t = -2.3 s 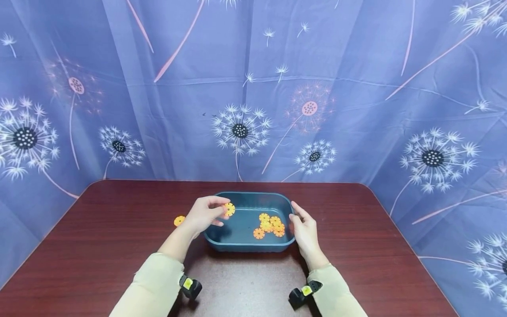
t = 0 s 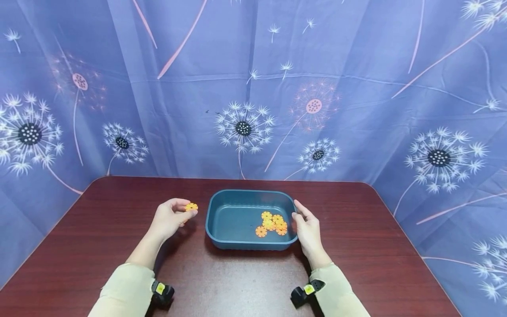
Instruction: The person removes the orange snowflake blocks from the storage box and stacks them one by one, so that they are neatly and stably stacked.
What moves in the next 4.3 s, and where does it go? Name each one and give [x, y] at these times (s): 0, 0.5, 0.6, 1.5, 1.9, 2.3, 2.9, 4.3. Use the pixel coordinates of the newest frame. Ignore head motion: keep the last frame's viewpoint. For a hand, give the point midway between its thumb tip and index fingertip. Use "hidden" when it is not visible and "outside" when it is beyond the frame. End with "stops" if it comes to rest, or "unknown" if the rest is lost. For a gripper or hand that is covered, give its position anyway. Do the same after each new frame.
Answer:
orange snowflake block: [192, 207] [183, 211] [182, 213] stops
left hand: [195, 207] [187, 211] [186, 213] [184, 217] [186, 218] [186, 218] [185, 216] [224, 201]

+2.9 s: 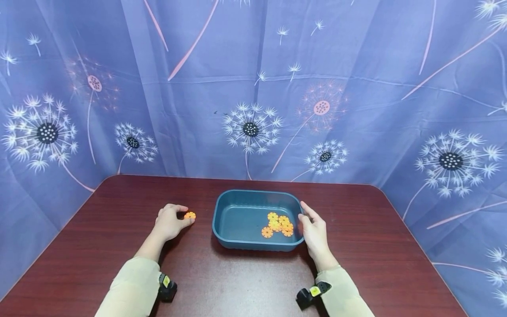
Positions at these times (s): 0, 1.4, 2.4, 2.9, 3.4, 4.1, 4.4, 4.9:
left hand: [193, 215] [231, 201] [261, 206] [270, 214] [272, 223] [272, 233] stops

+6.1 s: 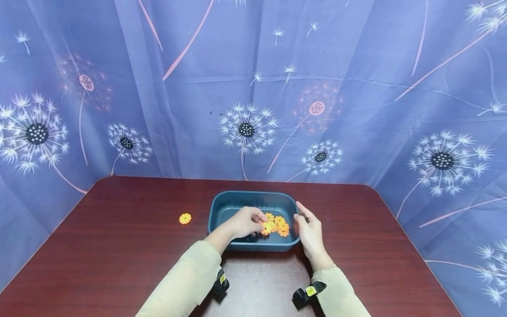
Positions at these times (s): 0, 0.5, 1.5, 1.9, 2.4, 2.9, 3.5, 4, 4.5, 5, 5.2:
orange snowflake block: [266, 228] [263, 226] [250, 218] [244, 216] [236, 213] [226, 210] [214, 210] [206, 210] [195, 210] [186, 213] [185, 214]
left hand: [268, 225] [265, 222] [252, 214] [246, 212] [238, 210] [226, 208] [214, 207] [205, 207] [194, 207] [184, 209] [183, 211]

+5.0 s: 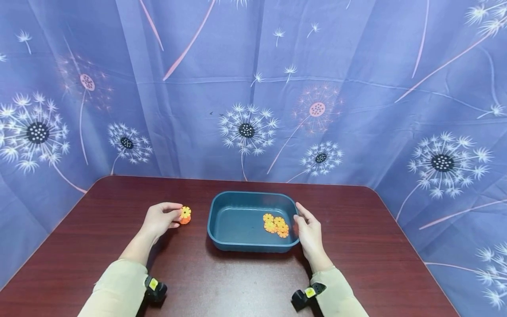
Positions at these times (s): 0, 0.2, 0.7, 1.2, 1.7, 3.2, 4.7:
left hand: [184, 209] [183, 211] [182, 214] [182, 215] [181, 215] [200, 200] [243, 206]

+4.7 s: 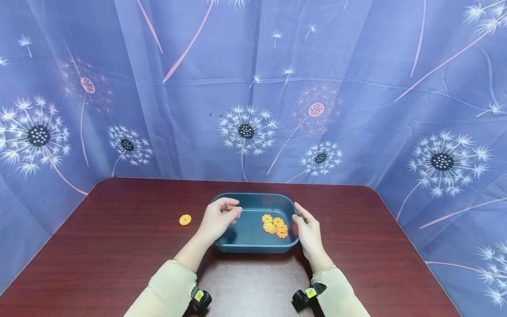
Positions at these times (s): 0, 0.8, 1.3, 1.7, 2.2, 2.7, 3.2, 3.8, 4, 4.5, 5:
left hand: [243, 207] [263, 211] [269, 208] [269, 214] [270, 223] [270, 225] [270, 228] [269, 230] [269, 230] [270, 228] [273, 225]

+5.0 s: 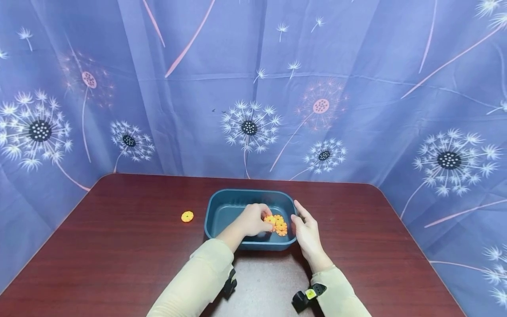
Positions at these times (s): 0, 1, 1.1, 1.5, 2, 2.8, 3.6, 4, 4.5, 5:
orange snowflake block: [269, 220] [266, 215] [262, 214] [252, 211] [242, 208] [224, 204] [203, 202] [193, 205] [189, 209] [186, 214]
left hand: [275, 223] [270, 215] [268, 215] [258, 213] [248, 210] [229, 205] [206, 203] [196, 207] [191, 210] [189, 214]

